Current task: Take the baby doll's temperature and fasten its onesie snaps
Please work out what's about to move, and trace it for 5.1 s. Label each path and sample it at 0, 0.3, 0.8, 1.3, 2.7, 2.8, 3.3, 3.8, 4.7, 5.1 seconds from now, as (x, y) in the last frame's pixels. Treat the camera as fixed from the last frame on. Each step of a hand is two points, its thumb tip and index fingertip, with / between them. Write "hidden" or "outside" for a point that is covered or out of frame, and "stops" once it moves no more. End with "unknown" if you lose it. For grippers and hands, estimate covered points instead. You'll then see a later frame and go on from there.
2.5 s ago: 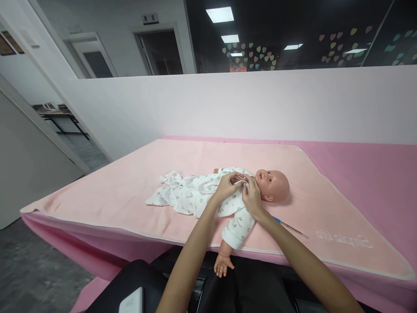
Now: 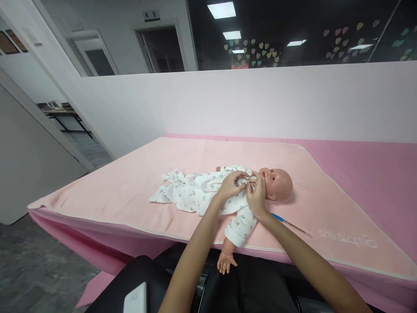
left hand: (243, 185)/(249, 177) (243, 186)/(249, 176) (246, 183)/(248, 173) (242, 179)/(246, 176) (230, 188)/(233, 185) stops
right hand: (250, 182)/(251, 173) (250, 182)/(250, 173) (250, 183)/(249, 173) (247, 184)/(242, 181) (238, 184)/(235, 186) stops

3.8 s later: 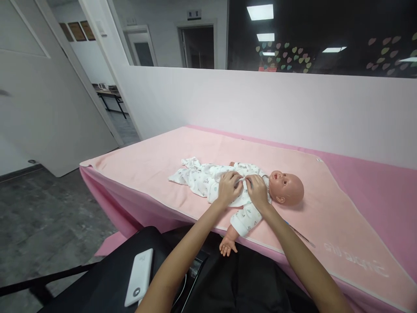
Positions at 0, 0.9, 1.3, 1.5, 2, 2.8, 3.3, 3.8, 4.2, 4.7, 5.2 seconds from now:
left hand: (240, 181)/(243, 179) (240, 182)/(241, 183) (239, 182)/(242, 181) (240, 182)/(243, 181) (240, 182)/(242, 181) (224, 184)/(230, 176) (226, 184)/(230, 182) (225, 184)/(228, 183) (223, 183)/(224, 184) (227, 182)/(229, 182) (224, 181)/(226, 181)
right hand: (247, 180)/(244, 181) (247, 180)/(244, 181) (247, 180)/(244, 181) (247, 180)/(244, 181) (247, 180)/(245, 181) (230, 182)/(229, 182) (230, 182)/(228, 183) (230, 183)/(227, 183) (231, 181)/(228, 181) (233, 181)/(228, 178) (237, 180)/(233, 176)

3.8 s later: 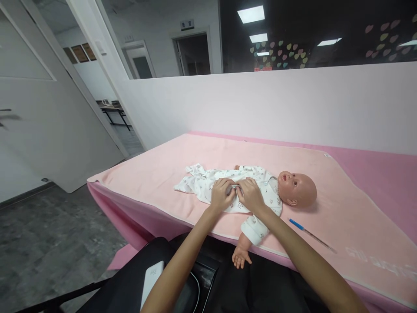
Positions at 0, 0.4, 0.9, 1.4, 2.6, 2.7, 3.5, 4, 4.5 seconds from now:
thermometer with blue end: (312, 235) (312, 235) (312, 235) (312, 235) (312, 235) (312, 235) (314, 236) (328, 226) (332, 181)
left hand: (233, 188)/(236, 187) (230, 188)/(232, 189) (235, 187)/(236, 186) (231, 186)/(233, 185) (228, 182)/(227, 187) (228, 182)/(226, 187) (220, 182)/(226, 181) stops
right hand: (238, 187)/(235, 187) (238, 186)/(235, 186) (240, 185)/(235, 182) (245, 183)/(240, 179) (243, 184)/(240, 183) (244, 183)/(241, 181) (329, 246)/(326, 244) (323, 220)/(321, 229) (327, 180)/(323, 186)

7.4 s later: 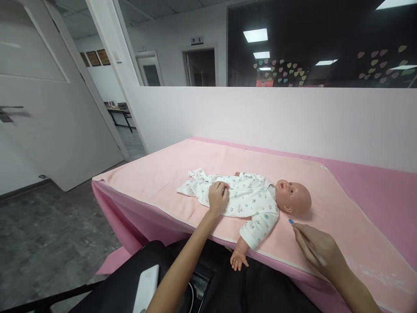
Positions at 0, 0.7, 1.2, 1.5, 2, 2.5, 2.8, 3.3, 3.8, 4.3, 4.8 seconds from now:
thermometer with blue end: (306, 241) (299, 233) (294, 228) stops
left hand: (225, 189)/(229, 190) (266, 189)/(266, 189) (261, 191)/(264, 190) (262, 190)/(264, 189) (261, 190)/(264, 189) (261, 190)/(263, 189) (261, 190)/(263, 189) (261, 190)/(262, 190) stops
right hand: (297, 233)/(290, 226) (284, 212)/(273, 198) (265, 193)/(259, 184) (265, 192)/(259, 183) (265, 191)/(261, 182) (265, 191)/(260, 183) (265, 192)/(260, 183) (265, 191)/(260, 182) (266, 190)/(261, 185) (265, 190)/(261, 188) (264, 190)/(259, 189)

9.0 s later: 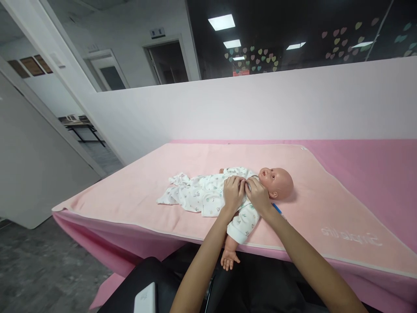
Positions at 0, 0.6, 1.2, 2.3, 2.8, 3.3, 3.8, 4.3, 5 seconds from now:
left hand: (243, 181)/(245, 182) (242, 181)/(246, 182) (241, 179)/(245, 180) (232, 185)/(234, 185) stops
right hand: (247, 184)/(244, 184) (247, 183)/(245, 185) (247, 183)/(243, 182) (245, 187)/(241, 186) (240, 189)/(238, 188) stops

